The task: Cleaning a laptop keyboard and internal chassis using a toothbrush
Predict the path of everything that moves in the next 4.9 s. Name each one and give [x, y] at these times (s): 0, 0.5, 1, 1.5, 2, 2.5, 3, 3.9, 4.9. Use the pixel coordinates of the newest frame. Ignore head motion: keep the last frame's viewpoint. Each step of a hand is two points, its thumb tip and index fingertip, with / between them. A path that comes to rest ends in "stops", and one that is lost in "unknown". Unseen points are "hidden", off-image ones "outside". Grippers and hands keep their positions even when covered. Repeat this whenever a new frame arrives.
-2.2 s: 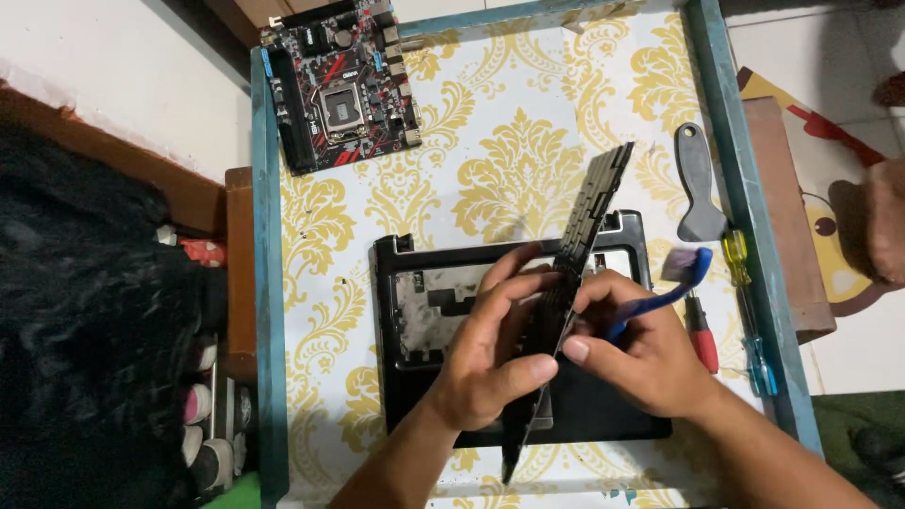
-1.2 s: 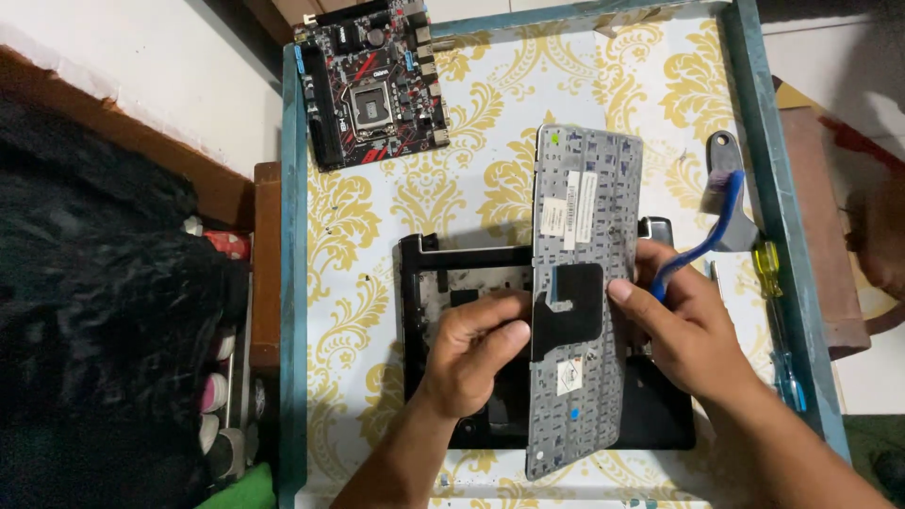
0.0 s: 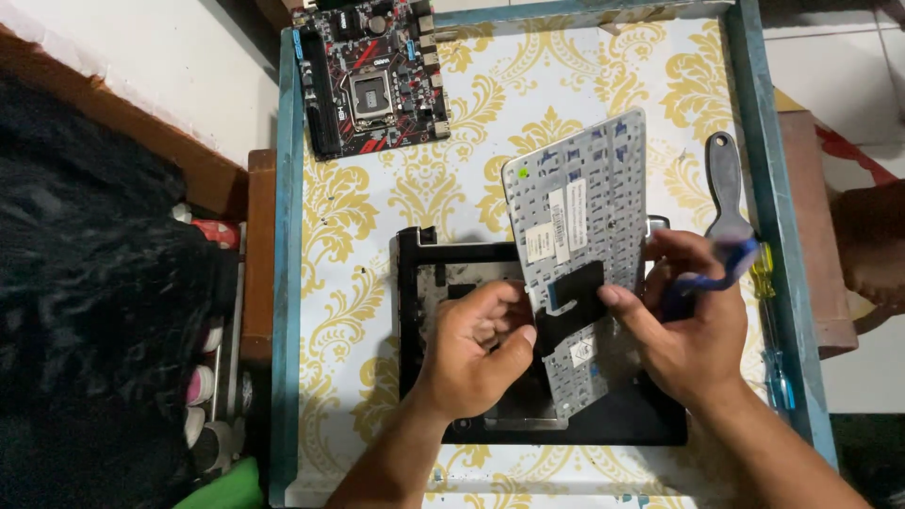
black laptop keyboard: [580, 269] [576, 269] [565, 295] [581, 304] [599, 292] [604, 290] [603, 286] [607, 281] [582, 276]
blue toothbrush: [707, 281] [718, 279] [646, 271] [607, 266] [627, 255] [637, 253] [638, 250] [646, 240] [633, 232]
left hand: [535, 330]/[540, 316] [524, 312]/[525, 323] [547, 327]/[547, 311] [586, 337]/[570, 320] [605, 324]/[590, 307] [600, 321]/[593, 311] [593, 320]/[592, 308] [593, 296]/[605, 279] [607, 311]/[591, 278]
right hand: [609, 289]/[655, 241] [606, 289]/[658, 245] [583, 310]/[589, 263] [597, 355]/[588, 264] [620, 347]/[587, 267] [612, 351]/[601, 265] [608, 347]/[604, 264] [617, 326]/[600, 262] [615, 279]/[595, 258]

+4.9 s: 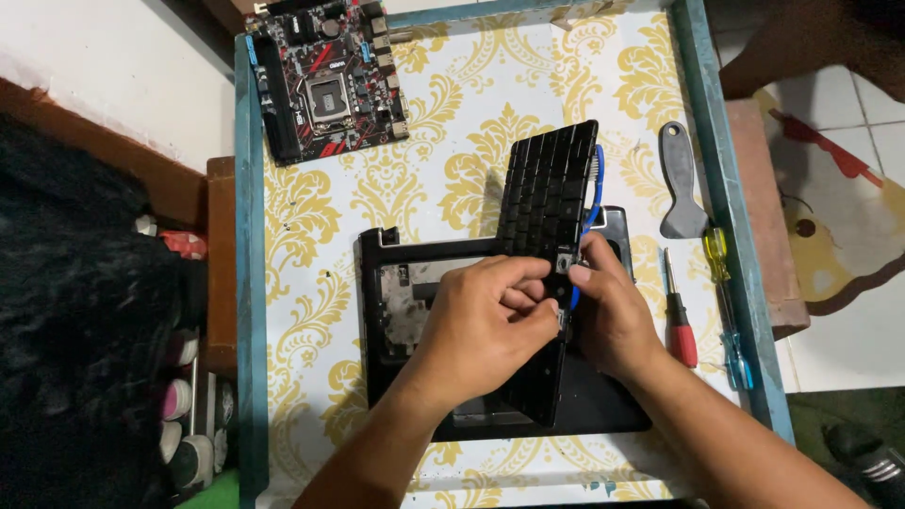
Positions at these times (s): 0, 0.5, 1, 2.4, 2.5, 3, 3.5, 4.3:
black laptop keyboard: [542, 269] [526, 272] [512, 268] [467, 229] [456, 225] [395, 219] [408, 231] [434, 263]
blue toothbrush: [590, 223] [595, 216] [613, 209] [650, 208] [657, 205] [549, 280] [552, 248] [540, 273]
black spacebar keycap: hidden hidden [563, 291] [573, 257] [581, 251] [544, 269] [523, 287] [523, 287]
left hand: [563, 302]/[549, 271] [541, 280]/[522, 235] [495, 273]/[493, 236] [445, 253]/[445, 216] [440, 252]/[437, 217] [373, 231]/[369, 207] [387, 238]/[377, 195] [405, 257]/[414, 212]
right hand: [574, 270]/[556, 251] [563, 271]/[568, 254] [571, 272]/[573, 237] [582, 266]/[579, 260] [590, 265]/[589, 256] [558, 283]/[549, 264] [563, 273]/[552, 253] [559, 294]/[547, 265]

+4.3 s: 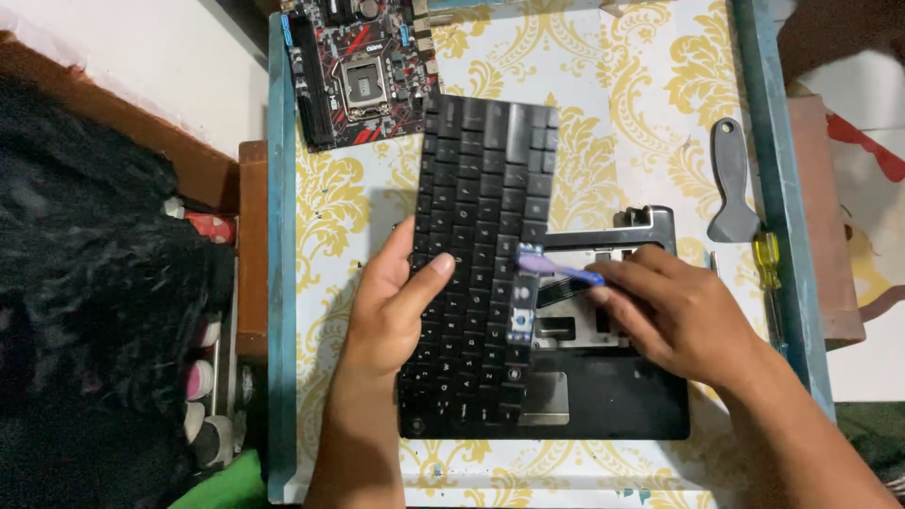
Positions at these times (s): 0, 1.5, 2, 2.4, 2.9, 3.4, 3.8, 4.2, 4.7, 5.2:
black laptop keyboard: [478, 263] [592, 205] [586, 213] [588, 212] [590, 212] [500, 198] [475, 197] [472, 198] [476, 189] [537, 205]
blue toothbrush: [583, 276] [781, 234] [780, 261] [786, 263] [788, 267] [633, 252] [581, 259] [577, 268] [613, 244] [790, 246]
left hand: [450, 256]/[457, 208] [551, 293]/[578, 292] [531, 293]/[556, 291] [530, 289]/[552, 282] [528, 294]/[557, 295] [488, 276]/[490, 247] [508, 278]/[500, 246] [506, 280]/[501, 248] [480, 278]/[473, 235] [516, 283]/[515, 268]
right hand: [603, 299]/[591, 268] [640, 268]/[660, 277] [619, 282]/[627, 299] [625, 280]/[633, 298] [620, 280]/[629, 320] [642, 284]/[596, 278] [597, 286]/[592, 263] [597, 288]/[589, 266] [618, 274]/[607, 255] [669, 256]/[714, 249]

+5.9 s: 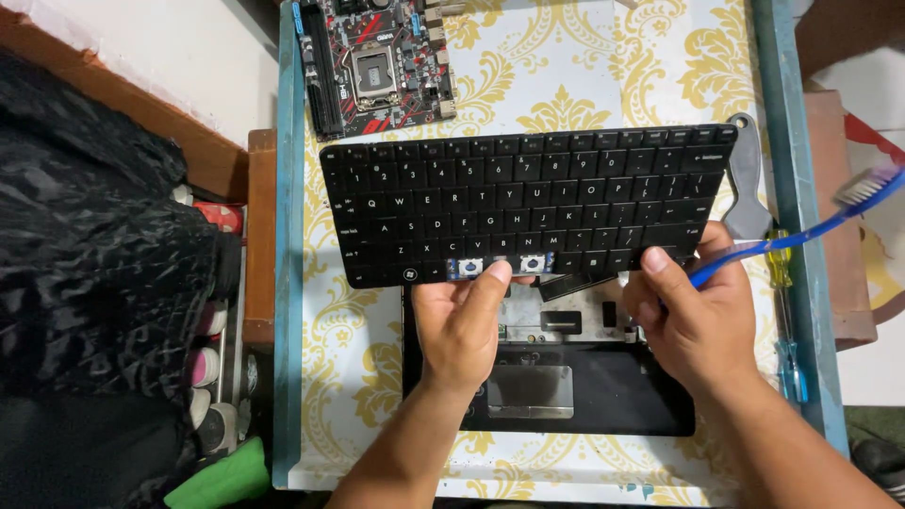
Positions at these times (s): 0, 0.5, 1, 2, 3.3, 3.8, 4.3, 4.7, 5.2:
blue toothbrush: [792, 239] [792, 239] [791, 237] [783, 240] [776, 248] stops
left hand: [504, 263]/[514, 262] [511, 270]/[510, 248] [522, 265]/[519, 242] [532, 281]/[533, 264] [529, 283]/[533, 269] [530, 283]/[532, 269] [527, 280]/[531, 268] [523, 275]/[533, 262] [514, 269]/[522, 263]
right hand: [649, 255]/[673, 240] [649, 254]/[672, 242] [646, 255]/[670, 246] [646, 256]/[669, 245] [645, 264]/[672, 248] [645, 263]/[671, 247] [641, 265]/[667, 245] [640, 267]/[667, 248] [632, 269]/[662, 253]

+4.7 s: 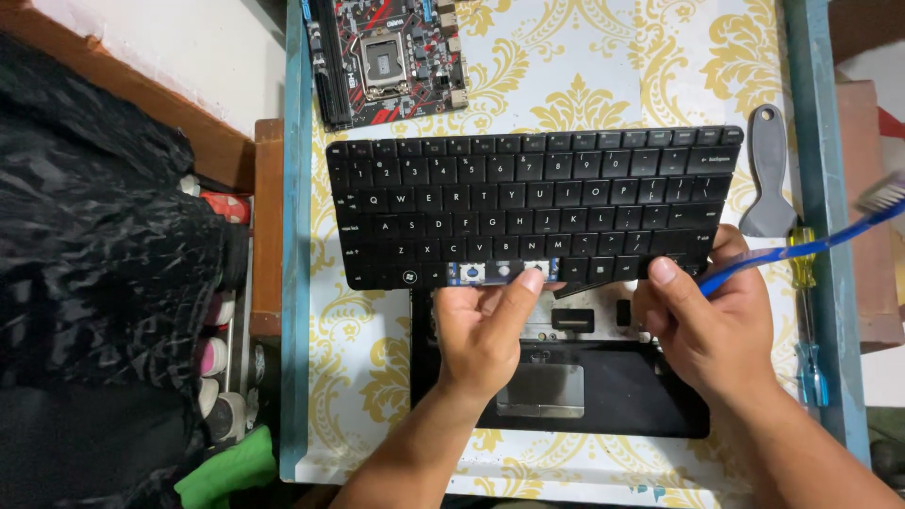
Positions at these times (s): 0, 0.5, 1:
black laptop keyboard: [529, 208] [526, 212] [547, 196]
left hand: [536, 274]/[547, 261] [528, 267]/[535, 261] [498, 280]/[503, 290]
right hand: [658, 266]/[688, 248] [650, 269]/[682, 252] [672, 253]/[694, 243]

